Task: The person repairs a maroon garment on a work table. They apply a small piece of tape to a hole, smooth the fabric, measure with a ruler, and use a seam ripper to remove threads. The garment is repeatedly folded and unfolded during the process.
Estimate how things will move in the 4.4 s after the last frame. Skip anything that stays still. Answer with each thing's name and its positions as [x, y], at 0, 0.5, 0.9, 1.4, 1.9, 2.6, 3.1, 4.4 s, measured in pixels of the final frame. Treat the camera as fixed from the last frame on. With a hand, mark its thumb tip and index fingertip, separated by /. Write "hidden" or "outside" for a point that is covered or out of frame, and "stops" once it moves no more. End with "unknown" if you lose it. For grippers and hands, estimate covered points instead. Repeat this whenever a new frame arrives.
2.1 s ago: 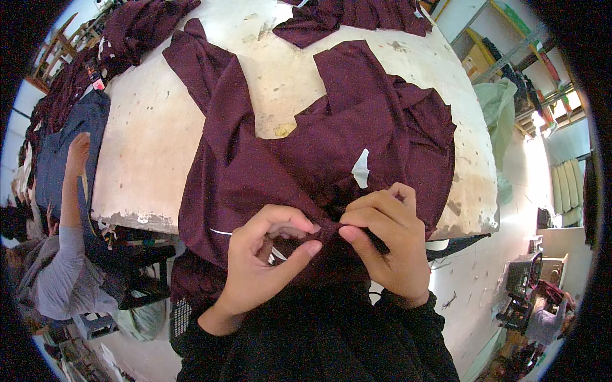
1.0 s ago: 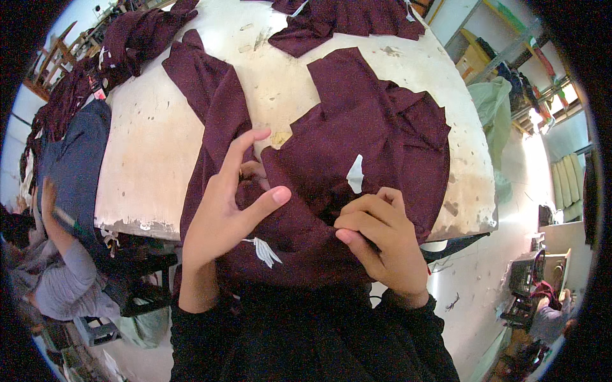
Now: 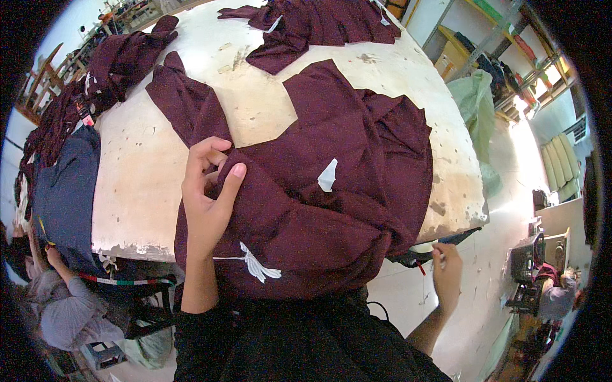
maroon garment with white flower: [301, 191] [295, 193] [315, 240] stops
roll of masking tape: [422, 247] [434, 253] [445, 258] [460, 265] [330, 222] [305, 180] [306, 155] [317, 181]
left hand: [241, 164]/[227, 144] [238, 175]/[218, 147] [235, 193]/[207, 158] [214, 317]/[181, 257] [327, 271]/[331, 246] [306, 242]/[297, 156] [314, 202]/[286, 122] [338, 231]/[338, 206]
right hand: [437, 249]/[437, 248] [428, 253]/[427, 249] [425, 259]/[423, 256] [491, 266]/[478, 262] [385, 235]/[358, 209] [321, 226]/[350, 173] [334, 206]/[347, 160] [345, 215]/[361, 179]

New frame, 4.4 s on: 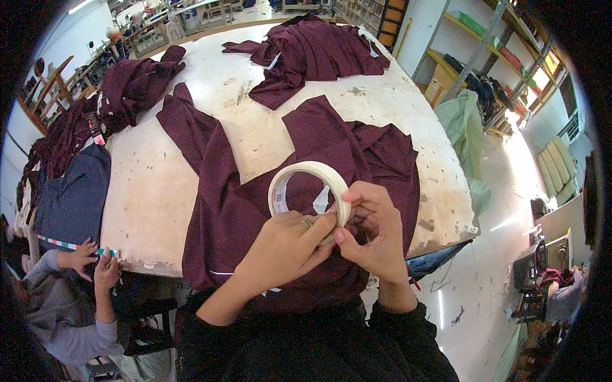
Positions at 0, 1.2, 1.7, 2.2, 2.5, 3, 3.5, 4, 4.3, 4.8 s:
maroon garment with white flower: [301, 201] [301, 201] [301, 201] [301, 201] [301, 201] [301, 214] [294, 211] [283, 204] [292, 206] [295, 205]
roll of masking tape: [309, 201] [314, 231] [309, 215] [270, 159] [370, 288] [434, 201] [434, 210] stops
small piece of masking tape: hidden hidden [343, 228] [417, 341] [426, 281] [427, 221] [333, 239] [287, 239] [289, 237] [291, 245]
left hand: [329, 245]/[329, 223] [333, 277]/[328, 258] [319, 257]/[320, 226] [276, 198]/[292, 195] [359, 310]/[373, 294] [262, 239]/[267, 215] [265, 245]/[272, 231] [274, 249]/[275, 233] [279, 240]/[276, 229] [282, 244]/[280, 232]
right hand: [335, 230]/[347, 199] [348, 249]/[352, 244] [336, 245]/[344, 231] [437, 323]/[433, 319] [408, 320]/[402, 309] [447, 217]/[445, 216] [342, 256]/[347, 217] [286, 250]/[289, 222] [294, 247]/[291, 234] [296, 243]/[298, 232]

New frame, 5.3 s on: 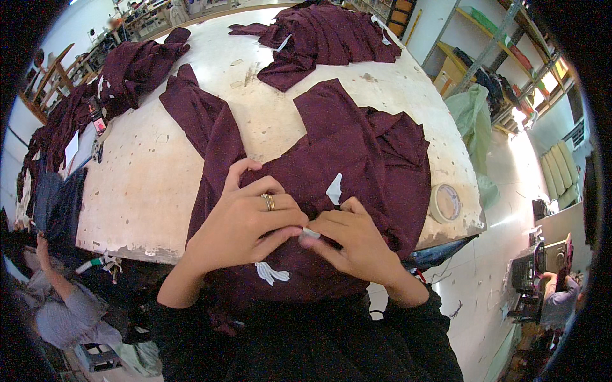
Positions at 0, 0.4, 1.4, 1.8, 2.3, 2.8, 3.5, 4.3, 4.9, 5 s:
maroon garment with white flower: [311, 193] [311, 192] [315, 200] [323, 203] [359, 197] [352, 192] [347, 197] [341, 197] [304, 130] [306, 127]
roll of masking tape: [445, 203] [445, 203] [445, 203] [445, 203] [445, 203] [445, 203] [455, 236] [434, 254] hidden hidden
small piece of masking tape: [310, 233] [304, 247] [269, 199] [282, 244] hidden hidden hidden hidden hidden hidden
left hand: [297, 232]/[298, 222] [299, 241]/[299, 234] [262, 200]/[266, 193] [274, 243]/[279, 234] [357, 231]/[357, 210] [367, 239]/[367, 226] [339, 219]/[345, 207] [329, 219]/[344, 206] unknown
right hand: [307, 241]/[309, 231] [305, 252]/[310, 244] [373, 240]/[378, 220] [355, 285]/[357, 271] [387, 264]/[382, 253] [384, 243]/[388, 234] [445, 253]/[449, 247] [427, 254]/[452, 237] [378, 85]/[393, 40] [410, 88]/[428, 40]

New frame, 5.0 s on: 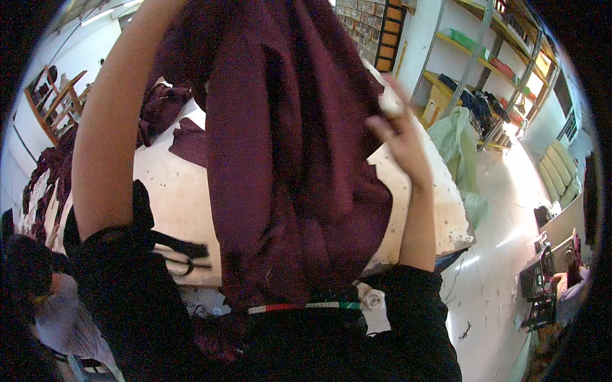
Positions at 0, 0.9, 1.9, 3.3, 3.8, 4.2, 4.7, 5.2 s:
maroon garment with white flower: [287, 162] [251, 123] [274, 212] [269, 210] [268, 207] [267, 212] [238, 196] [272, 228]
right hand: [368, 123]/[380, 80] [456, 109]/[441, 89] [267, 178]/[267, 166] [271, 188]/[266, 176] [267, 191]/[265, 180] [271, 189]/[271, 163] [375, 187]/[371, 173] [423, 190]/[419, 195]

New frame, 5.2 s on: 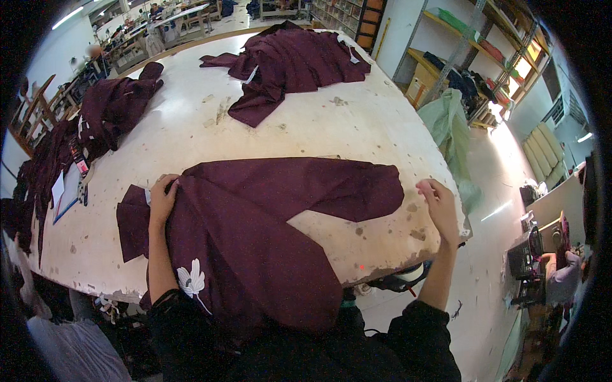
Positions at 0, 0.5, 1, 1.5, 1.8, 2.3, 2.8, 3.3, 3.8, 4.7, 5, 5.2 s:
maroon garment with white flower: [253, 229] [254, 226] [258, 229] [259, 232] [255, 227] [245, 229] [260, 221] [258, 217] [257, 219] [265, 221] [263, 224] [248, 227]
left hand: [175, 182]/[177, 178] [171, 189]/[172, 185] [171, 187]/[173, 184] [170, 188]/[170, 185] [171, 187]/[172, 185] [166, 191]/[167, 188] [167, 189]/[169, 187] [168, 188]/[169, 185] [169, 187]/[170, 185] [174, 186]/[175, 183] [175, 184]/[176, 181] [168, 188]/[169, 185]
right hand: [420, 186]/[414, 189] [441, 186]/[444, 164] [417, 201]/[407, 213] [461, 193]/[456, 187] [431, 159]/[425, 166] [436, 149]/[430, 143] [418, 172]/[418, 172] [410, 170]/[410, 165] [398, 131]/[407, 157] [423, 163]/[425, 157] [333, 305]/[345, 296] [365, 274]/[373, 266]

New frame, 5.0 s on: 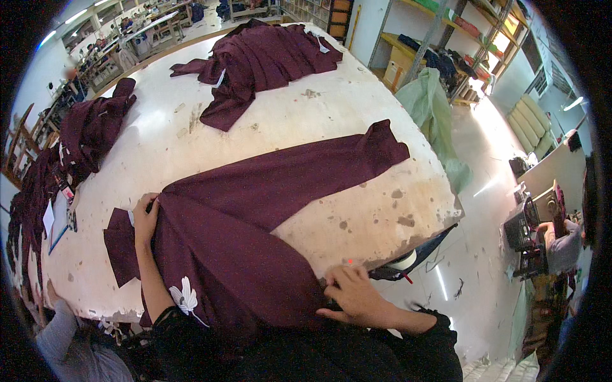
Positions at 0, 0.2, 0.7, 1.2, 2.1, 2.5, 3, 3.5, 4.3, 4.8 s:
right hand: [325, 303]/[336, 292] [351, 268]/[359, 259] [379, 218]/[379, 214] [337, 228]/[346, 216] [333, 232]/[337, 204] [393, 197]/[398, 186] [356, 202]/[360, 193] [363, 177]/[363, 167] [346, 228]/[349, 229] [306, 253]/[309, 233]

